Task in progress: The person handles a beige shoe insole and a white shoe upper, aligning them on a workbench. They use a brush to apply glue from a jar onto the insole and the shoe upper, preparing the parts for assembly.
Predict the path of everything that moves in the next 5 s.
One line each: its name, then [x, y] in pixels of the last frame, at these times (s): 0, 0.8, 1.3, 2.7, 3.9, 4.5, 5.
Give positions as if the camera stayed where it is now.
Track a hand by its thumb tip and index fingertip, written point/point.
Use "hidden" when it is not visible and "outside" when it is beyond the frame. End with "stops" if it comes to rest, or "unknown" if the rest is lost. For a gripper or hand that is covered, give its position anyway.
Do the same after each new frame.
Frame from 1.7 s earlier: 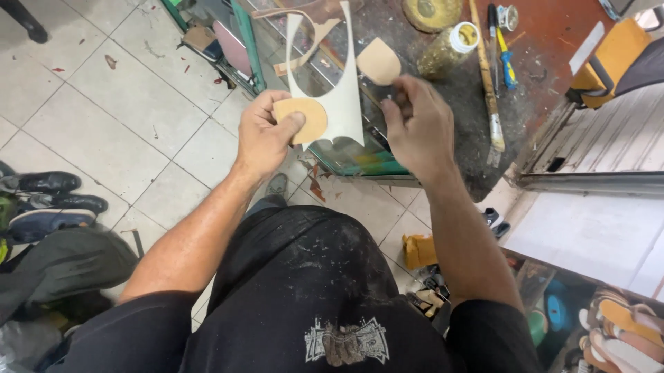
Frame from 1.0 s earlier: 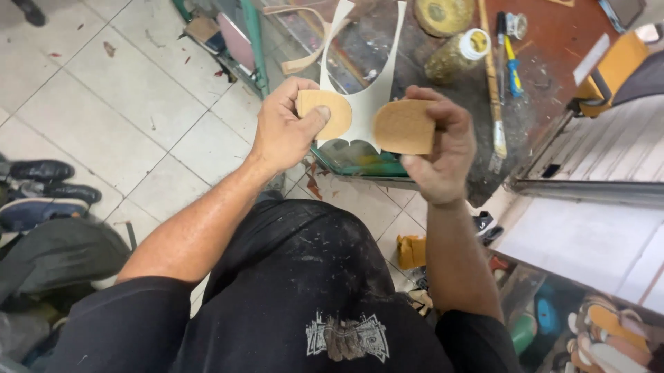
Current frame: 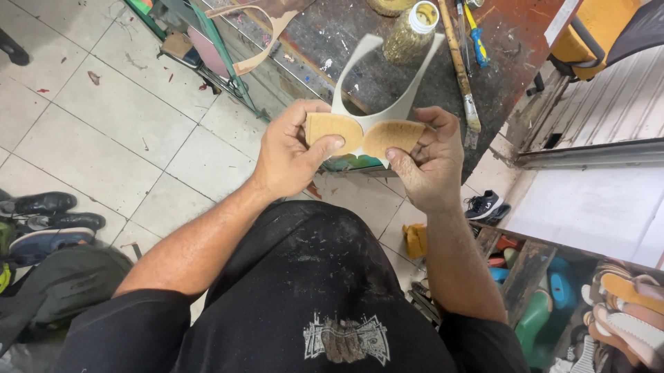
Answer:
tan rounded heel insole piece: [334, 133] [322, 132] [305, 141] [355, 112] [390, 111] [406, 100] [407, 99]
tan rounded heel insole piece: [393, 138] [396, 141] [414, 167] [405, 133] [429, 136] [457, 106] [465, 35]
white cut-out shoe upper: [365, 122] [363, 136] [363, 136] [384, 115] [407, 133] [429, 119] [441, 108]
left hand: [335, 137]/[328, 114] [340, 144]/[328, 130] [337, 151]/[328, 144] [365, 123]/[355, 88] [378, 136]/[402, 111] [405, 126]/[416, 105] [412, 132]/[411, 93]
right hand: [392, 150]/[420, 118] [385, 147]/[413, 125] [390, 143]/[402, 149] [398, 140]/[426, 117] [417, 152]/[437, 130] [443, 119]/[465, 105] [454, 47]/[477, 40]

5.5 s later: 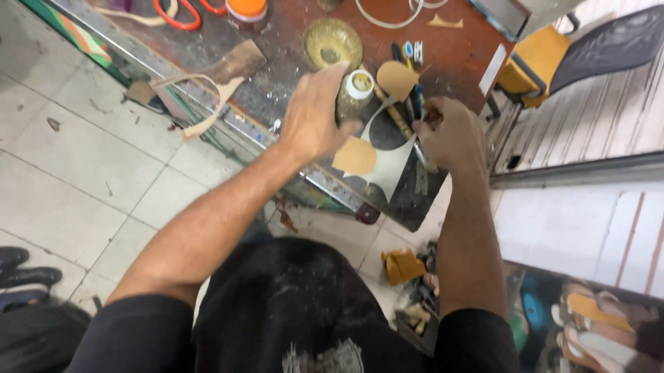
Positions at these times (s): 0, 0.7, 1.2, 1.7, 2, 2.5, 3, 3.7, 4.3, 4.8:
tan rounded heel insole piece: [355, 156] [355, 156] [355, 156] [355, 156] [355, 156] [355, 156] [355, 160] [325, 128] stops
long wooden glue brush: [397, 116] [433, 37] [581, 45] outside outside [436, 42] [462, 88] [489, 138] [473, 116] [479, 127]
glue jar with white rim: [354, 94] [326, 83] [338, 82] [328, 77] stops
left hand: [360, 128]/[341, 66] [338, 103]/[312, 51] [358, 105]/[323, 55] [342, 100]/[306, 36] [342, 100]/[305, 38] [339, 105]/[304, 39] [344, 183]/[354, 142] [343, 167]/[340, 159] [348, 178]/[347, 178] [347, 178]/[346, 179]
right hand: [417, 122]/[423, 107] [419, 86]/[422, 66] [501, 56]/[513, 44] [373, 43]/[366, 36] [334, 60]/[333, 59] [421, 39]/[421, 39] unknown

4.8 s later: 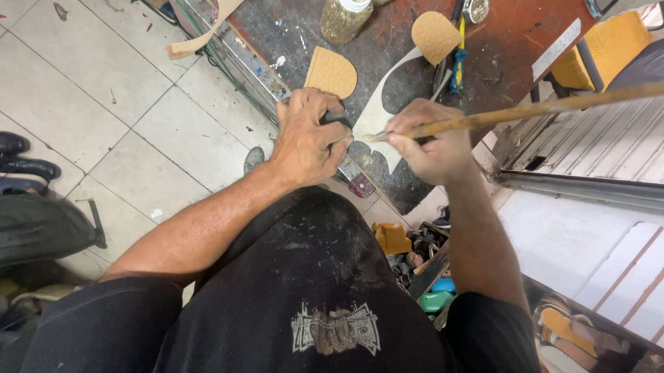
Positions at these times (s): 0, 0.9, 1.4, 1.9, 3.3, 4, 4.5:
long wooden glue brush: [514, 114] [509, 178] [528, 107] outside [550, 167] [533, 153] [543, 171]
glue jar with white rim: [345, 17] [345, 17] [345, 17] [345, 0] [342, 27] stops
left hand: [344, 139]/[343, 140] [346, 137]/[339, 139] [350, 144]/[341, 130] [351, 44]/outside [345, 120]/[345, 98] [361, 139]/[360, 114] [361, 139]/[358, 116]
right hand: [390, 129]/[396, 130] [386, 137]/[397, 140] [418, 121]/[425, 128] outside [454, 146]/[470, 140] [426, 128]/[436, 128] [432, 140]/[443, 143]

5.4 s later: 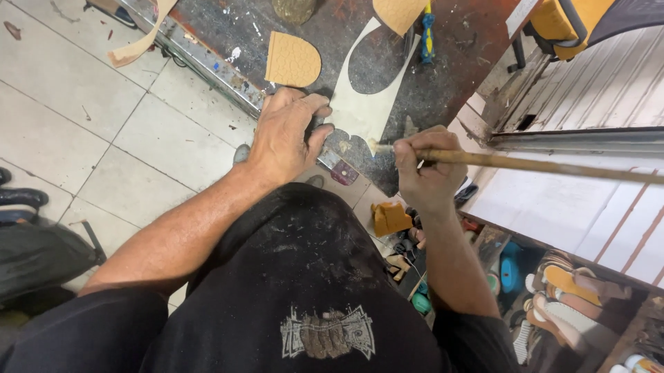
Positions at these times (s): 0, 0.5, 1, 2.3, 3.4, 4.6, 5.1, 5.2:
long wooden glue brush: [519, 164] [508, 126] [480, 110] [513, 119] [526, 108] outside [581, 42] [544, 102]
glue jar with white rim: [295, 8] [295, 8] [295, 8] [295, 8] [295, 8] outside outside outside
left hand: [330, 124]/[327, 102] [330, 126]/[322, 103] [324, 127]/[315, 104] [321, 129]/[322, 105] [298, 103]/[298, 82] [294, 18]/outside [272, 97]/[267, 59] [279, 98]/[271, 71]
right hand: [404, 133]/[417, 135] [396, 96]/[411, 100] [350, 108]/[369, 105] [396, 124]/[406, 130] [445, 114]/[458, 113] outside [637, 37]/outside [546, 95]/[554, 52]

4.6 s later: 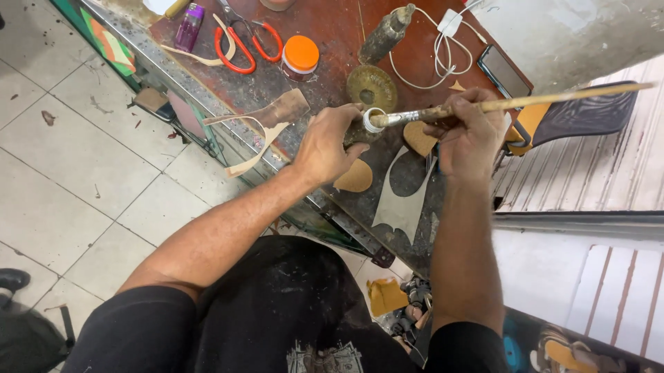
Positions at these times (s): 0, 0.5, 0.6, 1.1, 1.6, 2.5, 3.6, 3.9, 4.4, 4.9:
tan rounded heel insole piece: [355, 175] [356, 173] [356, 173] [371, 207] [377, 259] [332, 239] [317, 222] [313, 221] [310, 222] [321, 217]
long wooden glue brush: [508, 104] [565, 186] [551, 216] [521, 261] [515, 283] [495, 263] [468, 280] [475, 288] [463, 241] [474, 269]
left hand: [362, 146]/[358, 115] [344, 197]/[347, 173] [346, 197]/[344, 179] [361, 212]/[380, 198] [367, 284]/[381, 253] [320, 276]/[334, 232] [296, 253]/[314, 215] [294, 255]/[311, 214] [289, 262]/[307, 210] [307, 253]/[324, 210]
right hand: [461, 98]/[465, 97] [593, 185]/[572, 166] [549, 211]/[552, 190] [452, 243]/[476, 236] [429, 278]/[442, 282] [414, 256]/[430, 265] [365, 271]/[376, 268] [367, 271]/[379, 273] [381, 244]/[392, 244] [378, 254]/[383, 264]

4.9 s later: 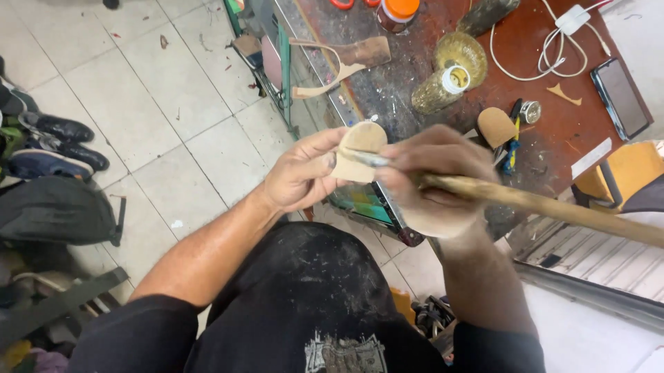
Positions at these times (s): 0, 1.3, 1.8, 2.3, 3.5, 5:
tan rounded heel insole piece: [359, 151] [373, 104] stops
tan rounded heel insole piece: [496, 126] hidden [456, 165] hidden [377, 106] [433, 215]
long wooden glue brush: [508, 197] [648, 293] outside [593, 58] [552, 145] [603, 321]
left hand: [335, 161]/[366, 132] [507, 136]/[509, 140] [448, 191]/[481, 144] [426, 142]/[441, 114] [377, 130]/[399, 102] [402, 232]/[436, 177]
right hand: [406, 160]/[408, 164] [617, 258]/[621, 245] [636, 184]/[642, 178] [472, 80]/[474, 65] [564, 115]/[551, 120] [510, 277]/[522, 273]

